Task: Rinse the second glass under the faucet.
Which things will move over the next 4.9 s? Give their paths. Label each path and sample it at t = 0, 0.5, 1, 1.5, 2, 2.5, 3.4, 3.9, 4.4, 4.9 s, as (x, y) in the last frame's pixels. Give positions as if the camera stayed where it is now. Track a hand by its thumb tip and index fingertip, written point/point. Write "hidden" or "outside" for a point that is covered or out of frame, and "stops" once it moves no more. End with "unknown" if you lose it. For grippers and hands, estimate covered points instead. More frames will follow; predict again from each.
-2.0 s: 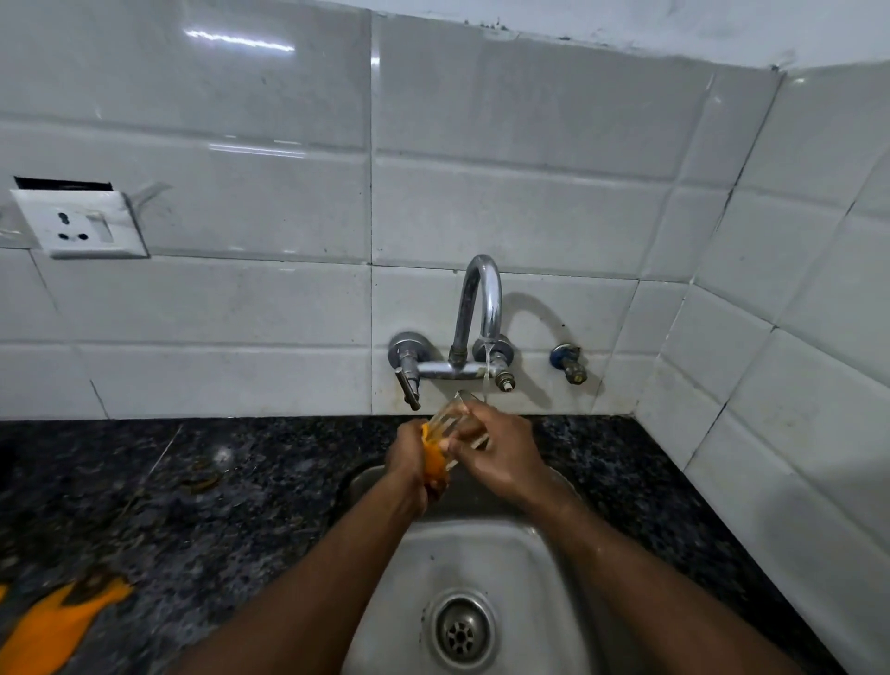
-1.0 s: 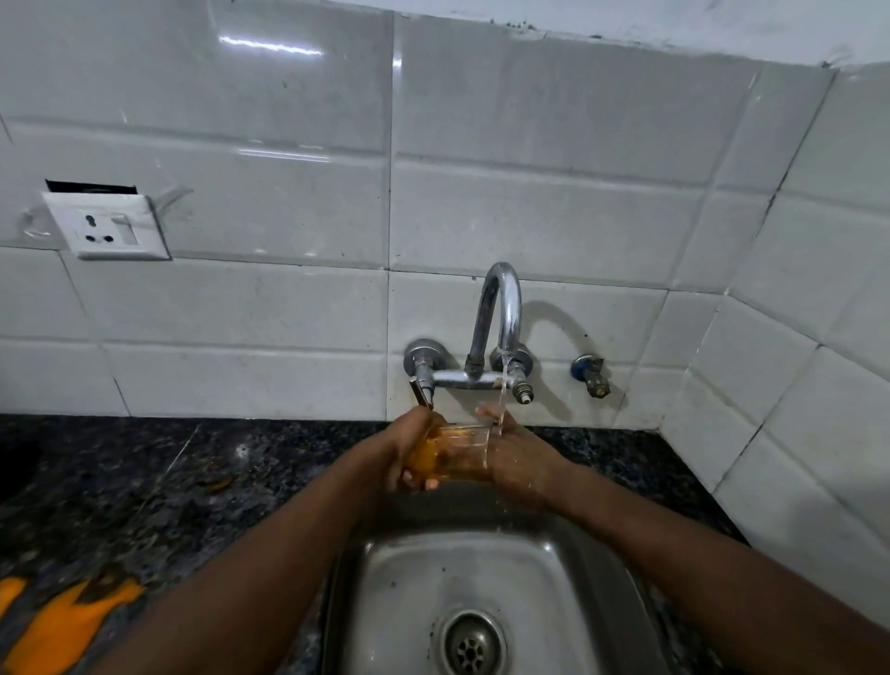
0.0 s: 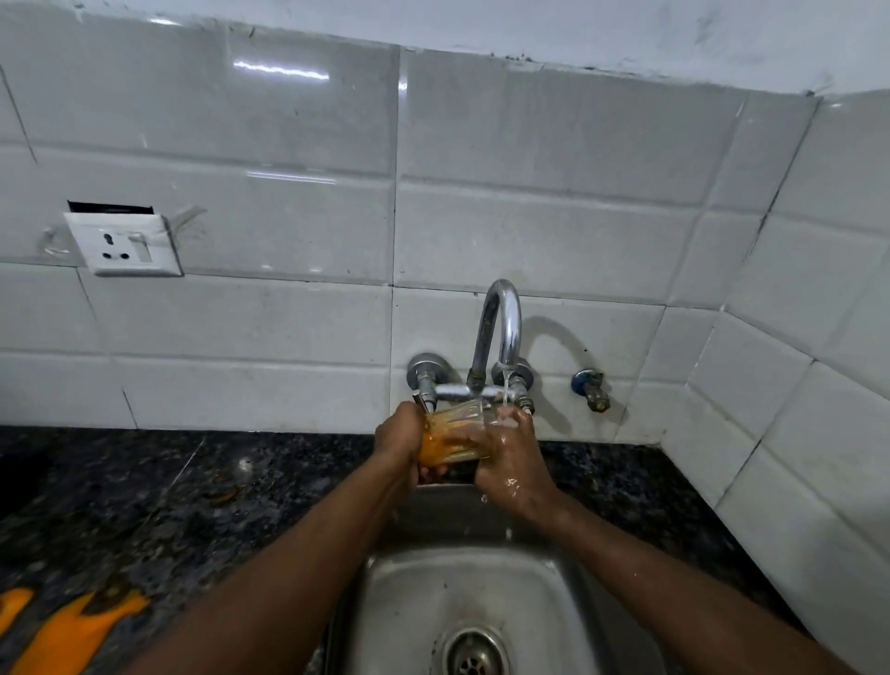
clear faceted drinking glass: (453, 436) (447, 437) (454, 459) (458, 446) (459, 442) (463, 441) (463, 453) stops
left hand: (419, 414)/(436, 429) (443, 407)/(455, 429) (441, 427)/(442, 445) (447, 405)/(452, 421) (438, 406)/(445, 427) (446, 399)/(451, 416) (436, 419)/(447, 432) (439, 422)/(445, 452) (441, 418)/(448, 436) (433, 419)/(442, 433)
right hand: (470, 465)/(441, 431) (471, 462)/(430, 431) (463, 473)/(454, 461) (473, 474)/(446, 450) (485, 469)/(445, 451) (491, 476)/(454, 450) (467, 485)/(442, 457) (470, 490)/(442, 467) (481, 491)/(443, 462) (470, 496)/(440, 446)

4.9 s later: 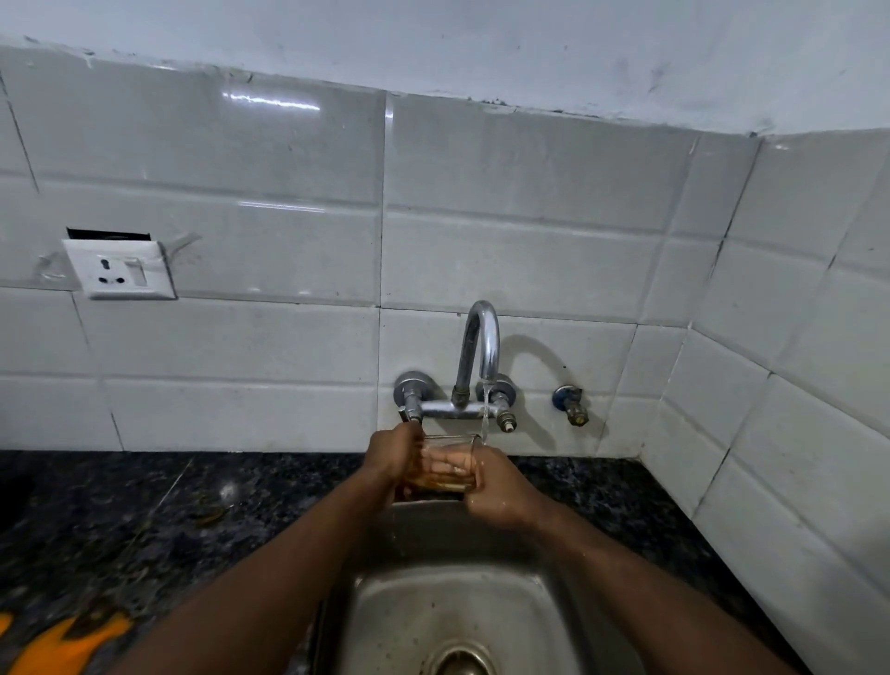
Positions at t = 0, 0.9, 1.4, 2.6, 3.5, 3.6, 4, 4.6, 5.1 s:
clear faceted drinking glass: (444, 465) (451, 471) (447, 471) (445, 460) (453, 452) (448, 464) (440, 469) (465, 464) (452, 453)
left hand: (418, 433)/(427, 447) (434, 440)/(444, 458) (426, 440)/(436, 464) (428, 434)/(438, 456) (435, 418)/(440, 436) (432, 429)/(438, 456) (424, 431)/(432, 457) (417, 462)/(435, 493) (449, 397)/(444, 416)
right hand: (454, 507)/(424, 459) (460, 498)/(434, 472) (461, 507)/(432, 489) (463, 418)/(460, 451) (473, 412)/(463, 436) (466, 415)/(462, 441) (456, 418)/(454, 446) (446, 424)/(470, 448) (473, 438)/(456, 452)

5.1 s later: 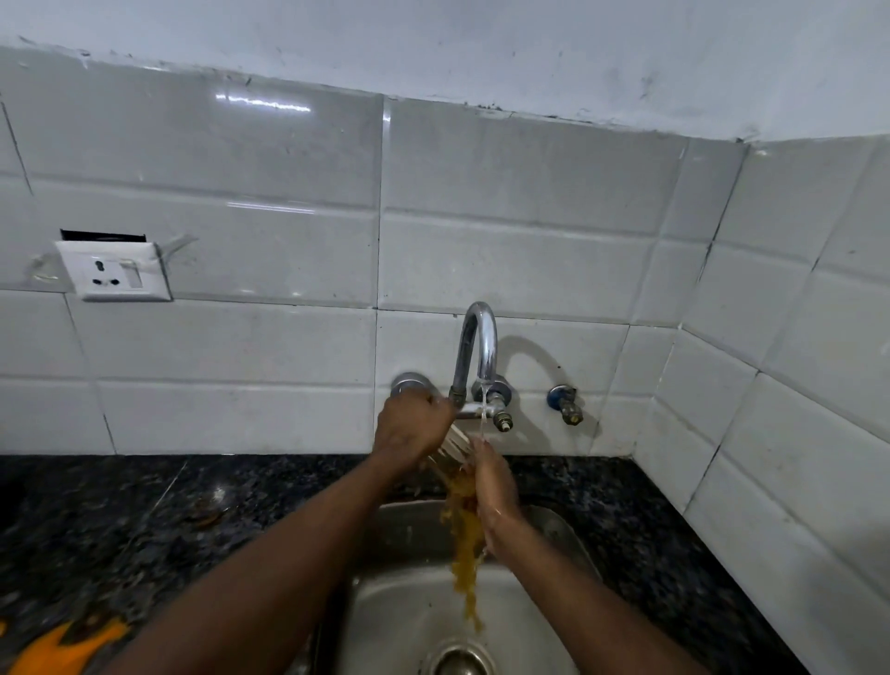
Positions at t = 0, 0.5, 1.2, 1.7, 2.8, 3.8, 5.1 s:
clear faceted drinking glass: (451, 452) (458, 443) (464, 454) (478, 446) (471, 431) (457, 450) (486, 452)
left hand: (447, 397)/(442, 416) (441, 405)/(447, 407) (457, 408)/(457, 424) (482, 408)/(474, 415) (453, 425)/(476, 438) (444, 406)/(426, 414) (431, 437)/(443, 461)
right hand: (471, 437)/(454, 452) (460, 484)/(452, 436) (460, 484)/(456, 428) (457, 480)/(460, 423) (456, 413)/(499, 405) (455, 468)/(452, 412) (453, 463)/(484, 414)

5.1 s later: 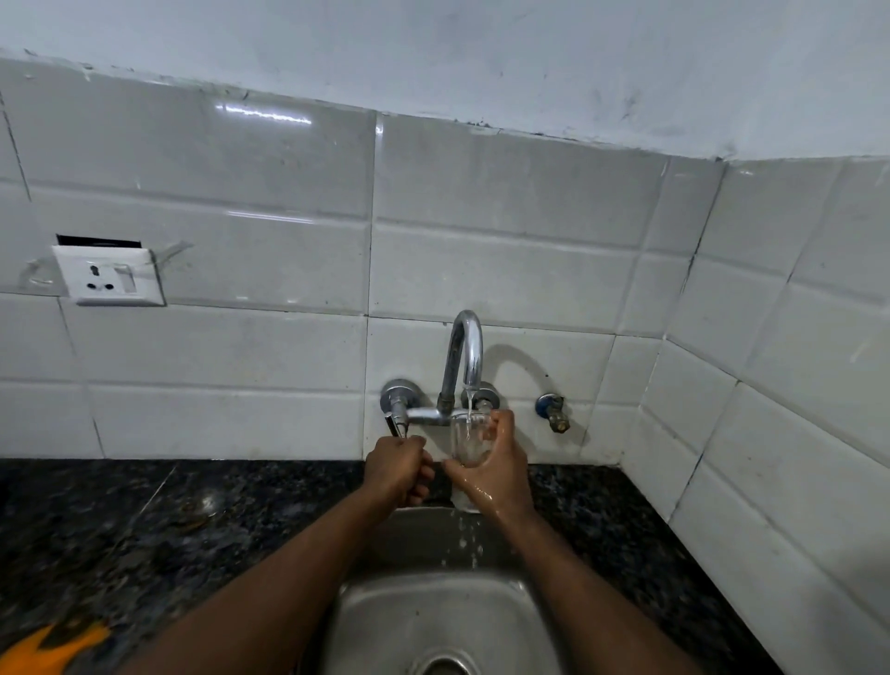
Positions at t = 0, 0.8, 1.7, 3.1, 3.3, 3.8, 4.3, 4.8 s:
clear faceted drinking glass: (471, 457) (455, 453) (423, 446) (449, 485) (439, 489) (459, 463) (455, 453) (430, 486)
left hand: (418, 442)/(430, 465) (441, 418)/(434, 438) (390, 426)/(403, 446) (394, 476)/(407, 482) (386, 471)/(399, 474) (384, 420)/(390, 432) (401, 412)/(405, 435) (415, 425)/(403, 451)
right hand: (439, 467)/(470, 418) (465, 431)/(469, 456) (432, 465)/(412, 443) (433, 443)/(458, 468) (413, 452)/(440, 475) (433, 437)/(459, 454) (433, 425)/(457, 449) (435, 461)/(432, 493)

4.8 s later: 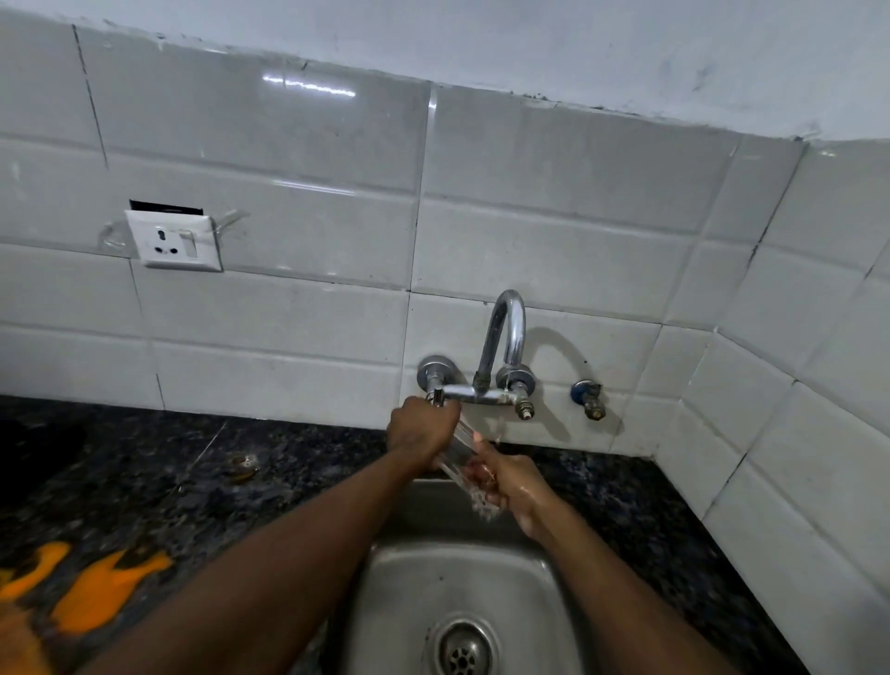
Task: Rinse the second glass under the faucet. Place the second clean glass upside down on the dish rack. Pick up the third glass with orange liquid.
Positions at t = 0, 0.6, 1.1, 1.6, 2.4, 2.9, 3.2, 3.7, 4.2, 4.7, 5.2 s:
clear faceted drinking glass: (464, 459) (383, 440) (176, 411) outside outside outside outside outside outside outside hidden
clear faceted drinking glass: hidden hidden outside outside outside outside outside outside outside (337, 462) (484, 452)
left hand: (452, 400)/(438, 425) (398, 359)/(374, 406) (71, 413)/(73, 425) outside outside outside outside outside outside (309, 414)/(303, 440) (455, 388)/(437, 408)
right hand: (471, 437)/(465, 467) (349, 435)/(372, 408) (139, 416)/(175, 382) outside outside outside outside outside outside (299, 471)/(321, 417) (463, 442)/(492, 409)

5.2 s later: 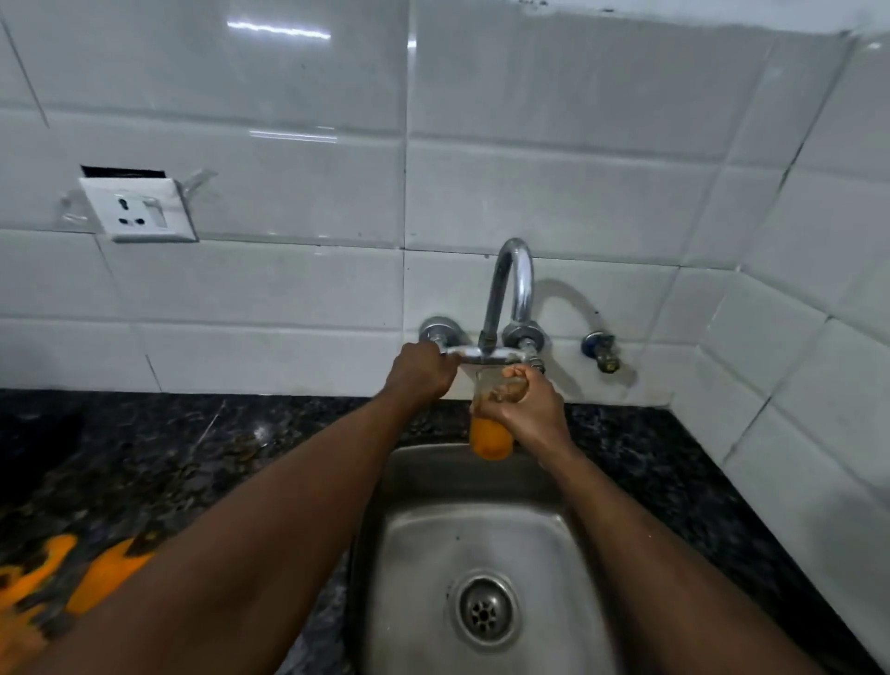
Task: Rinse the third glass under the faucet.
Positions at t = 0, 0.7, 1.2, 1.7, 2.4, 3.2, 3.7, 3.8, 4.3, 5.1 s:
clear faceted drinking glass: (494, 415) (492, 407) (481, 413) (475, 416) (473, 408) (472, 412) (476, 396) (478, 399) (467, 410) (482, 415)
left hand: (459, 352)/(441, 373) (452, 372)/(446, 409) (457, 398)/(477, 419) (460, 378)/(469, 400) (458, 371)/(467, 387) (448, 375)/(454, 392) (455, 358)/(464, 369) (455, 363)/(463, 375) (449, 369)/(455, 389) (463, 371)/(467, 390)
right hand: (471, 408)/(501, 371) (474, 398)/(504, 363) (475, 407)/(487, 387) (492, 452)/(459, 431) (491, 437)/(454, 416) (493, 444)/(450, 434) (501, 425)/(465, 409) (496, 428)/(458, 411) (499, 442)/(454, 419) (488, 463)/(458, 423)

